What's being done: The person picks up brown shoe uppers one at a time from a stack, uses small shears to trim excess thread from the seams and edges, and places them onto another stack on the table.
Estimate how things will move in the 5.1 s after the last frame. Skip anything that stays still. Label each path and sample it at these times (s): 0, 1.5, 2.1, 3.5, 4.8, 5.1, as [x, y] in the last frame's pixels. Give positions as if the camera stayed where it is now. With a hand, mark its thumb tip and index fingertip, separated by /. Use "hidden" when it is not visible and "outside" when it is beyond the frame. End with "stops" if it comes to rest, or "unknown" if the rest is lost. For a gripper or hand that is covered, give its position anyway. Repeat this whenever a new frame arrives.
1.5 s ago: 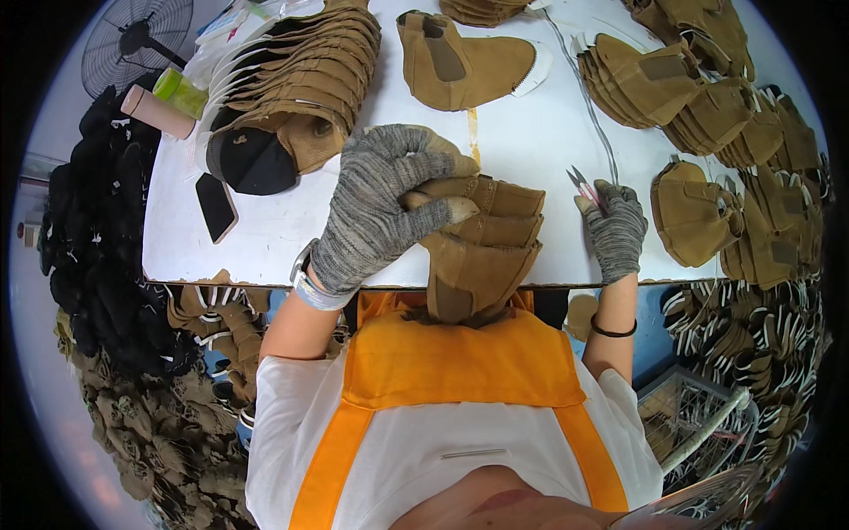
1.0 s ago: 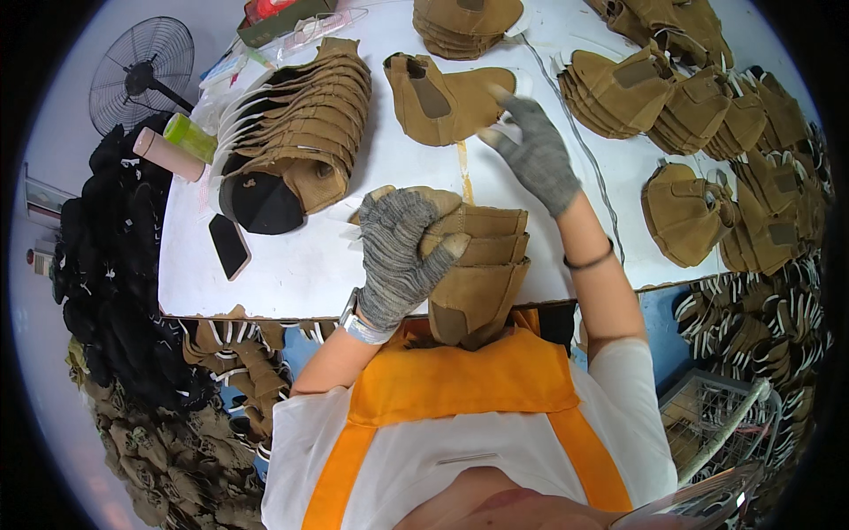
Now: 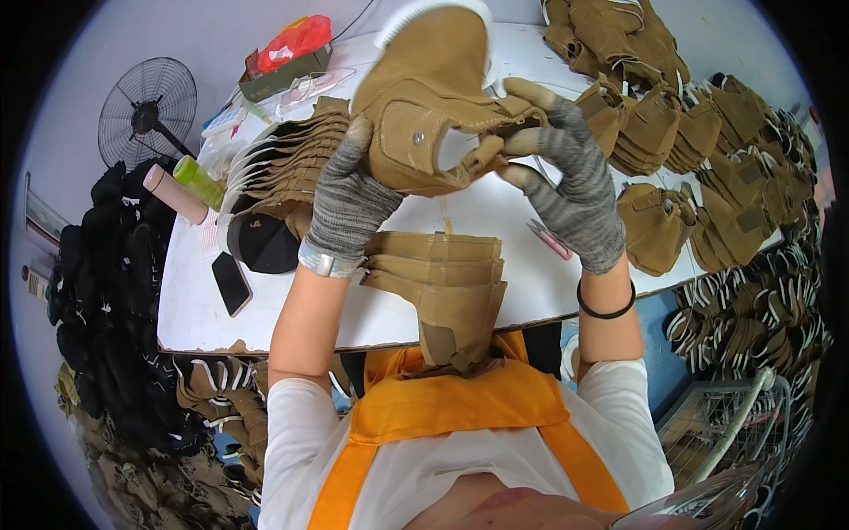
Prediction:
brown shoe upper with white toe: [427, 103] [445, 114] [435, 116] [433, 112] [465, 112] [490, 93]
left hand: [356, 127]/[394, 107] [408, 150]/[413, 113] [396, 165]/[400, 120] [377, 138]/[400, 112] [407, 133]/[431, 106] [418, 114]/[442, 109]
right hand: [503, 170]/[512, 142] [547, 163]/[541, 146] [552, 160]/[549, 143] [540, 175]/[529, 157] [538, 147]/[504, 122] [507, 178]/[561, 100]

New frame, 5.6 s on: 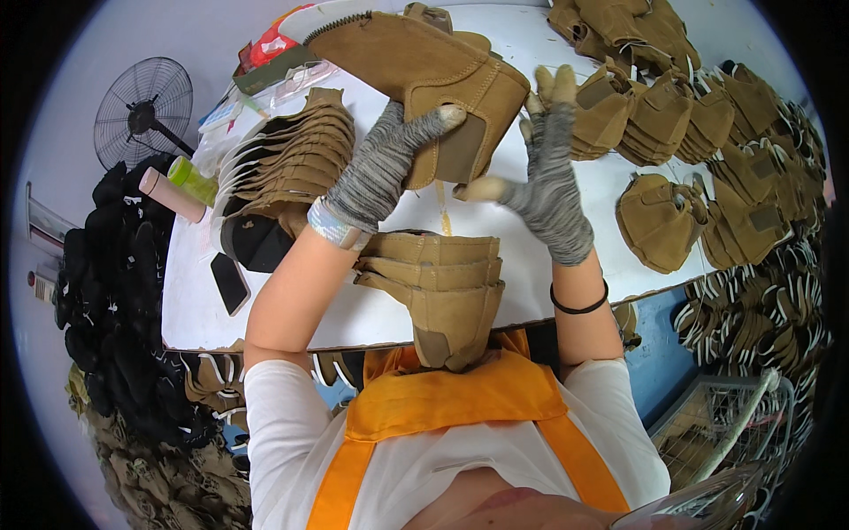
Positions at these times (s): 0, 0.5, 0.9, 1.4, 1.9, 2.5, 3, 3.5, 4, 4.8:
brown shoe upper with white toe: [438, 90] [430, 116] [432, 168] [428, 186] [443, 196] [443, 190] [442, 192] [442, 191] [440, 192] [449, 204]
left hand: [460, 115]/[461, 99] [443, 132]/[428, 110] [396, 132]/[363, 94] [407, 138]/[408, 129] [430, 179]/[431, 156] [436, 195]/[463, 153] [447, 201]/[473, 149] [447, 197]/[471, 156] [444, 197]/[465, 158] [415, 256]/[418, 211]
right hand: [476, 190]/[557, 76] [488, 115]/[485, 110] [471, 161]/[484, 152] [471, 177]/[476, 176] [490, 184]/[473, 182] [487, 189]/[503, 167] [461, 205]/[466, 191] [463, 205]/[464, 194] [460, 203]/[464, 189] [493, 197]/[477, 219]

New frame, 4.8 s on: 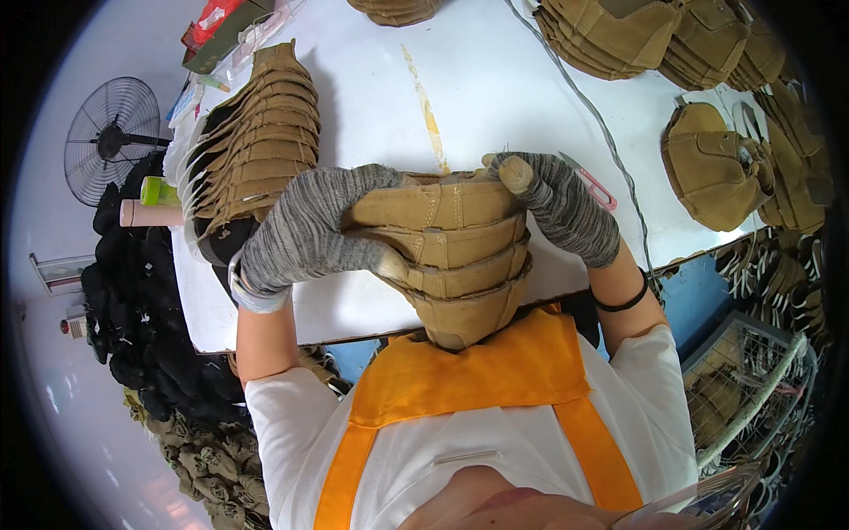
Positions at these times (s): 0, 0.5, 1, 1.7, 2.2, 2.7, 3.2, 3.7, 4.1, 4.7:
brown shoe upper with white toe: [438, 182] [416, 212] [430, 137] [338, 177] stops
nested stack of brown shoe uppers: [458, 262] [448, 282] [452, 223] [472, 333] stops
brown shoe upper with white toe: outside outside outside outside outside outside outside hidden [566, 227] [492, 55]
left hand: [398, 273]/[399, 193] [403, 319]/[406, 244] [399, 207]/[387, 135] [473, 314]/[473, 303] [476, 322]/[477, 310] [426, 306]/[424, 295] [424, 311]/[419, 301] [394, 315]/[396, 276] [346, 106]/[478, 32] [490, 187]/[484, 71]
right hand: [500, 165]/[484, 182] [496, 320]/[497, 216] [484, 200]/[489, 109] [480, 401]/[502, 383] [467, 392]/[455, 365] outside outside unknown

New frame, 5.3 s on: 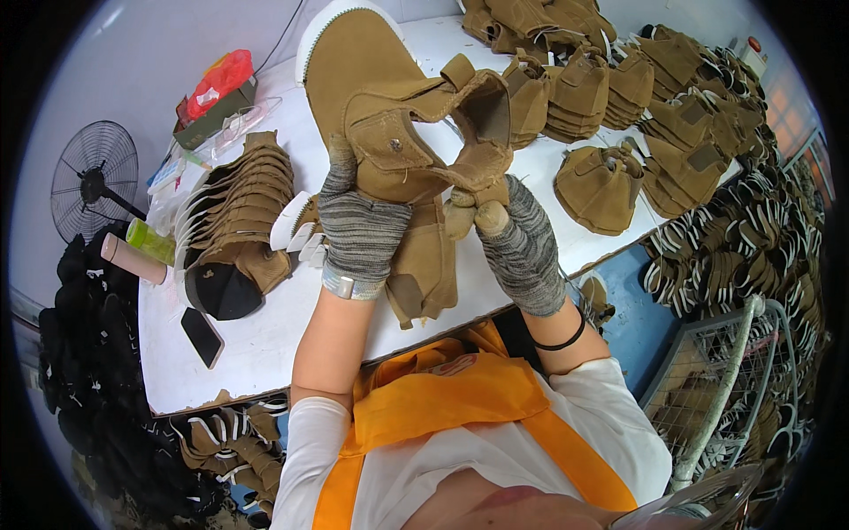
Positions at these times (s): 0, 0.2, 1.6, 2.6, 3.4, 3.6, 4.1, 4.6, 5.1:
brown shoe upper with white toe: [398, 119] [406, 117] [442, 152] [446, 148] [413, 158] [386, 150] [373, 132] [412, 136] [403, 122]
left hand: [329, 153]/[374, 119] [354, 155]/[386, 121] [389, 166]/[406, 143] [454, 170]/[459, 143] [486, 209]/[464, 173] [448, 189]/[426, 161] [316, 166]/[373, 133] [362, 169]/[408, 135] [306, 150]/[359, 111]
right hand: [482, 213]/[459, 184] [489, 208]/[466, 184] [591, 156]/[566, 112] [502, 189]/[512, 142] [492, 172]/[505, 161] [533, 163]/[533, 153] [530, 152]/[515, 144] [465, 173]/[476, 162] [470, 179]/[473, 166]

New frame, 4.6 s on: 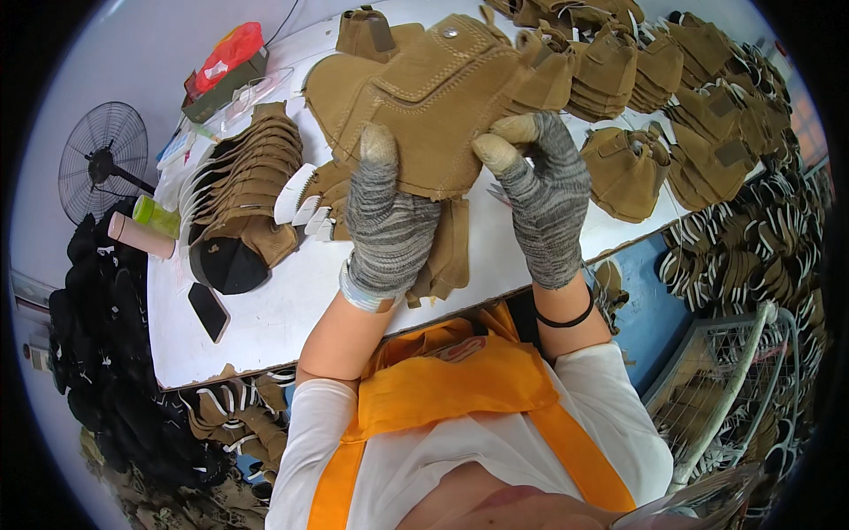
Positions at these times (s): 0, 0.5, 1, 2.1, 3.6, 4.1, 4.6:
small pink thread shears: [500, 195] [500, 195] [500, 195] [500, 195] [501, 201] [409, 89] [411, 101]
brown shoe upper with white toe: [418, 106] [409, 90] [491, 103] [391, 46] [411, 116] [413, 125] [412, 132]
left hand: [364, 142]/[418, 105] [306, 122]/[364, 80] [490, 188]/[489, 154] [384, 69]/[407, 70] [406, 102]/[392, 88] [408, 117]/[398, 92] [412, 125]/[396, 116]
right hand: [480, 148]/[493, 137] [486, 155]/[489, 140] [489, 183]/[498, 141] [470, 120]/[505, 29] [508, 201]/[512, 192] [425, 98]/[424, 86] [425, 106]/[422, 87]

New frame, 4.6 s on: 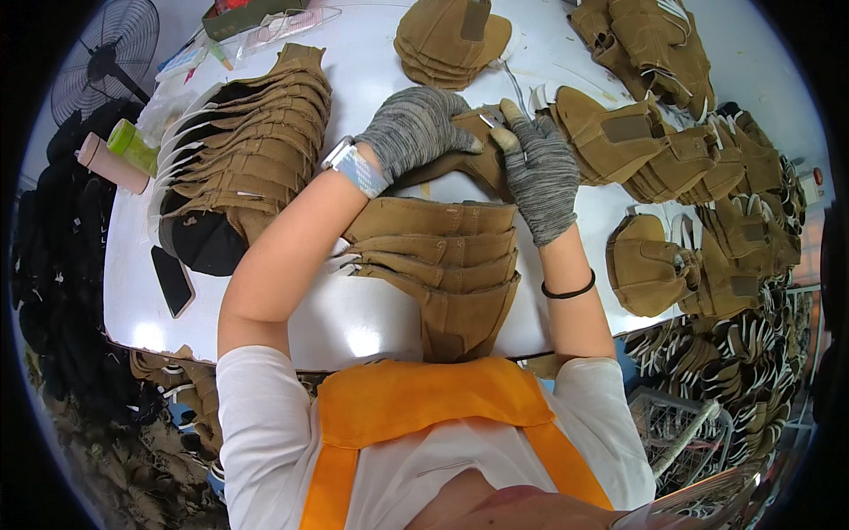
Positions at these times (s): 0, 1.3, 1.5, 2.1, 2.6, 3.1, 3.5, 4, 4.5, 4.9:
small pink thread shears: [495, 126] [509, 125] [500, 133] [502, 131] [496, 131] [495, 134] [502, 129] [499, 129] [543, 108] [541, 220]
brown shoe upper with white toe: [471, 152] [473, 151] [471, 152] [473, 149] [471, 152] [469, 152] [470, 152] [470, 151] [481, 149] [479, 120]
left hand: [475, 147]/[458, 125] [484, 140]/[477, 126] [483, 139]/[474, 125] [486, 137]/[470, 124] [484, 138]/[468, 125] [483, 136]/[471, 124] [485, 138]/[473, 125] [482, 137]/[470, 124] [482, 137]/[470, 125] [481, 92]/[468, 71]
right hand: [502, 133]/[506, 107] [510, 140]/[514, 113] [506, 142]/[512, 113] [506, 144]/[513, 118] [506, 154]/[502, 137] [501, 147]/[506, 122] [506, 147]/[507, 124] [509, 154]/[502, 136] [527, 140]/[531, 119] [547, 229]/[553, 214]

